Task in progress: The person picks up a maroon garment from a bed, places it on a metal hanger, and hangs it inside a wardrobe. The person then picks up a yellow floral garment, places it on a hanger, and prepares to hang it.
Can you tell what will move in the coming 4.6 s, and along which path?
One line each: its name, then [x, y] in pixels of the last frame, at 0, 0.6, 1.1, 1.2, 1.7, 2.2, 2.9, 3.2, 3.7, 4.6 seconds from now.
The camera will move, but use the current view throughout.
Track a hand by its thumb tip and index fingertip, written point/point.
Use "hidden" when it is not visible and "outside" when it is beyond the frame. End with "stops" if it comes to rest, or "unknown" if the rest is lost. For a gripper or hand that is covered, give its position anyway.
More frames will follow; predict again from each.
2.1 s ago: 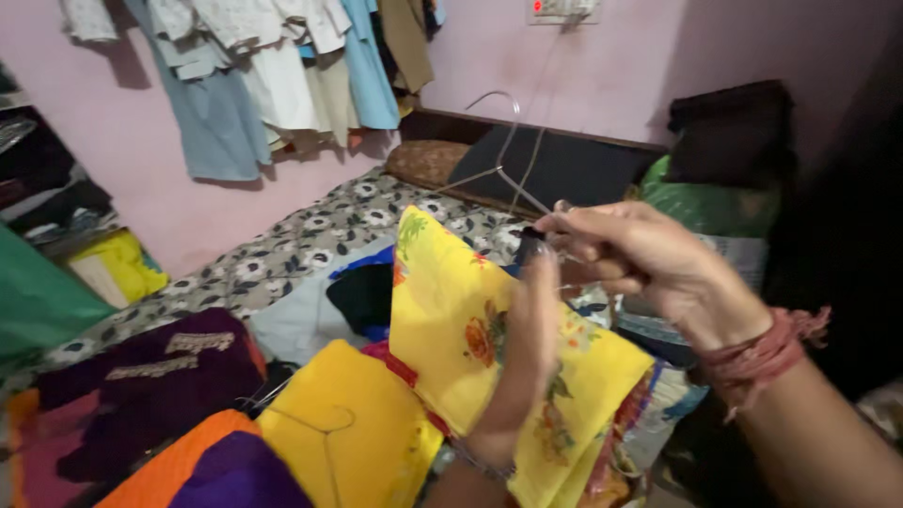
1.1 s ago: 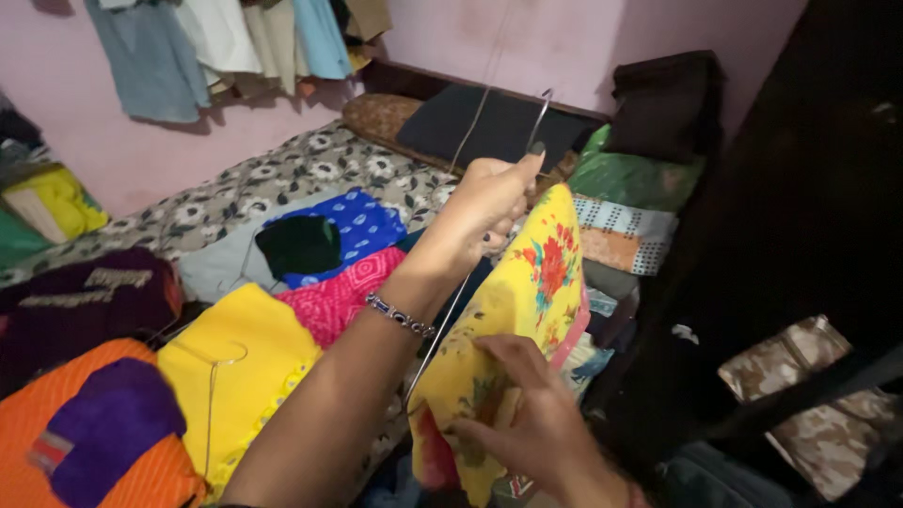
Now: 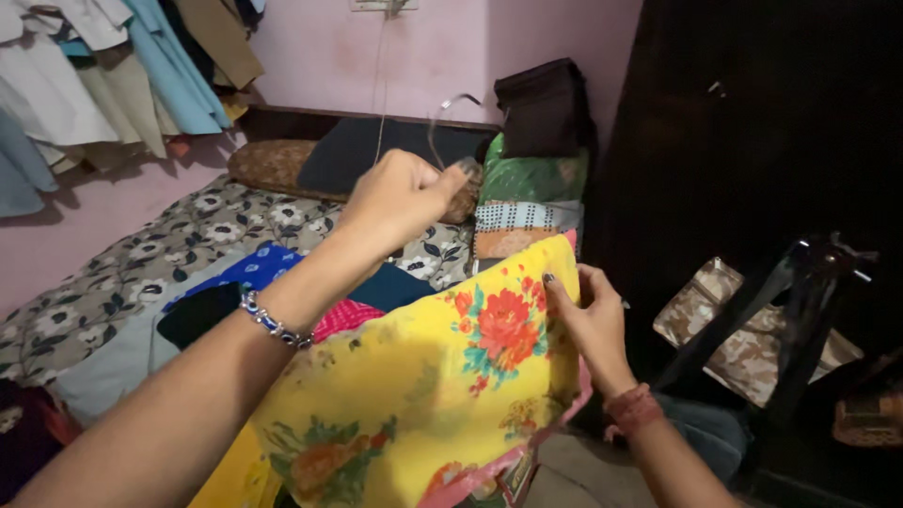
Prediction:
yellow floral garment: [423, 381] [391, 386] [396, 358] [391, 365] [358, 403] [382, 387] [388, 383] [387, 383] [384, 396] [385, 388]
metal wire hanger: [444, 172] [379, 196] [338, 159] [364, 169] [351, 202] stops
left hand: [463, 174]/[428, 223] [412, 186]/[366, 230] [369, 146]/[324, 183] [394, 163]/[349, 201] [383, 198]/[331, 239] [379, 201]/[331, 237] [381, 204]/[328, 244] [379, 202]/[323, 242] [380, 207]/[332, 243] [378, 208]/[335, 241]
right hand: [554, 281]/[568, 268] [518, 241]/[520, 254] [543, 254]/[536, 263] [534, 270]/[532, 279] [500, 288]/[496, 291] [540, 245]/[524, 261] [526, 255]/[524, 257] [528, 257]/[524, 265] [535, 260]/[526, 270] [540, 327]/[539, 309]

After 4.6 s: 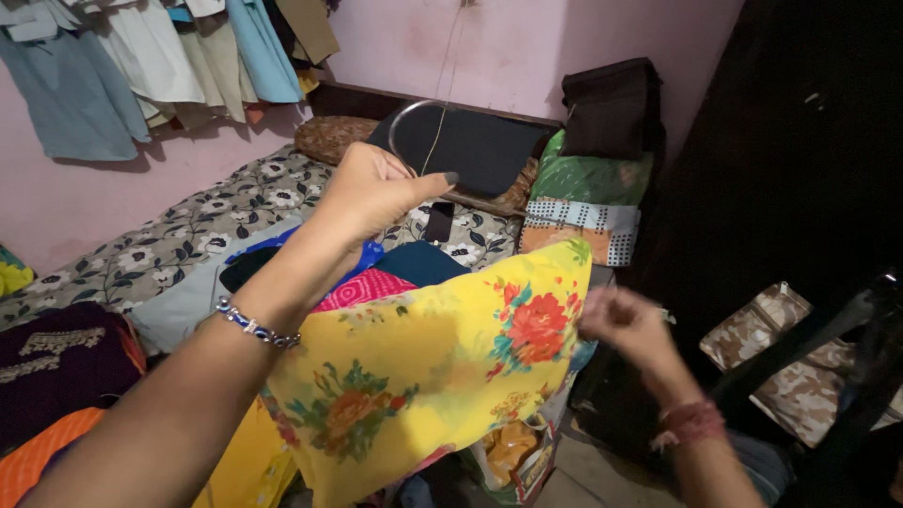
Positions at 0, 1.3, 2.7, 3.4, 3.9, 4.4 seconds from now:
yellow floral garment: [430, 360] [525, 402] [518, 416] [523, 428] [553, 404] [532, 416]
metal wire hanger: [415, 176] [529, 260] [559, 262] [561, 294] [578, 294] [603, 303]
left hand: [446, 182]/[403, 211] [410, 289]/[404, 297] [375, 276]/[383, 271] [392, 355]/[385, 355] [540, 380]/[536, 386] [543, 462]/[552, 467]
right hand: [588, 321]/[588, 302] [544, 263]/[528, 266] [578, 270]/[562, 286] [581, 308]/[561, 311] [590, 318]/[571, 312] [614, 325]/[600, 322]

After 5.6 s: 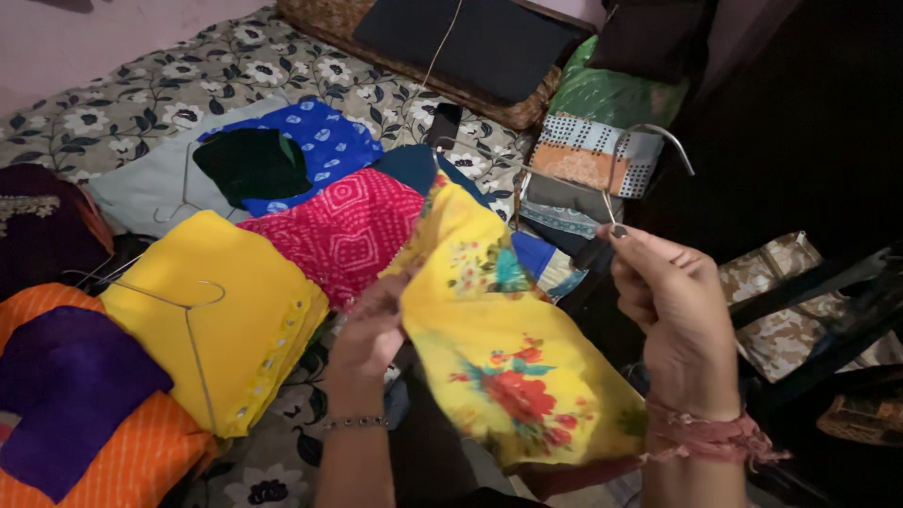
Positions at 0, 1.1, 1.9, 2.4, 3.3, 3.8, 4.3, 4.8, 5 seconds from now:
yellow floral garment: [501, 339] [495, 336] [508, 358] [501, 318] [492, 304] [499, 304] [488, 351] [472, 328] [483, 303]
metal wire hanger: [612, 220] [576, 226] [562, 226] [573, 175] [534, 139] [542, 139] [540, 150] [522, 160] [495, 153]
left hand: [399, 316]/[405, 301] [415, 207]/[406, 209] [492, 187]/[488, 154] [562, 179]/[541, 173] [518, 147]/[508, 148] [521, 153]/[510, 153] [519, 165]/[515, 164] [502, 167]/[499, 167] [478, 162]/[477, 162]
right hand: [624, 238]/[605, 235] [591, 245]/[572, 244] [583, 247]/[565, 241] [696, 209]/[690, 201] [647, 255]/[633, 262] [687, 250]/[680, 256] [475, 276]/[475, 246] [497, 278]/[504, 250] [546, 244]/[552, 207]

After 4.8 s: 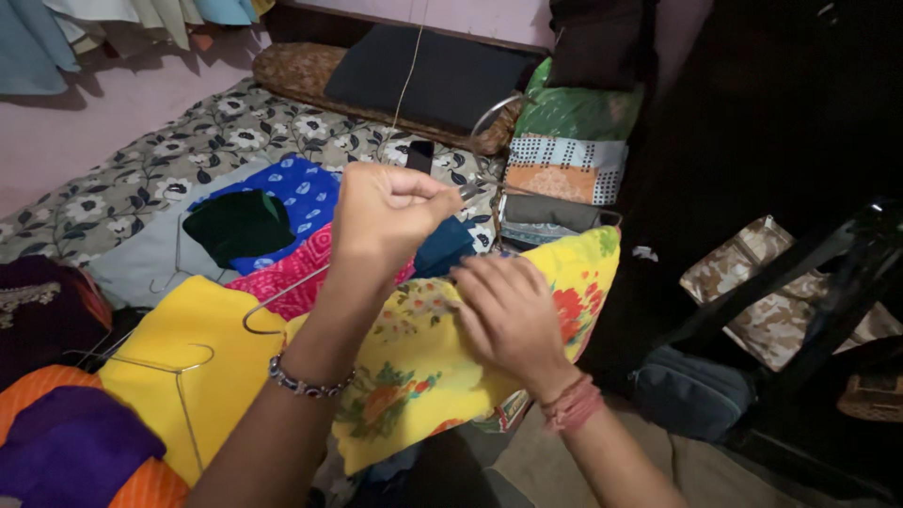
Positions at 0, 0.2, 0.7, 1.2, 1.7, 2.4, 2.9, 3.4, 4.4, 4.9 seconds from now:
yellow floral garment: [449, 353] [459, 328] [475, 313] [444, 326] [448, 324] [441, 342] [453, 344] [435, 356] [507, 361] [487, 350]
metal wire hanger: [473, 188] [448, 184] [444, 189] [434, 172] [432, 160] [437, 182] [453, 190] [467, 217] [508, 217] [502, 207]
left hand: [454, 197]/[454, 196] [433, 195]/[433, 195] [430, 202]/[431, 199] [418, 186]/[419, 183] [407, 181]/[409, 177] [419, 199]/[421, 198] [434, 206]/[432, 208] [437, 222]/[437, 218] [390, 280]/[393, 305] [439, 275]/[374, 243]
right hand: [472, 301]/[474, 273] [517, 263]/[518, 227] [378, 381]/[368, 337] [559, 236]/[561, 203] [500, 250]/[499, 228] [528, 237]/[536, 242] [509, 269]/[522, 266] [485, 236]/[485, 230] [536, 230]/[534, 233] [531, 224]/[523, 233]

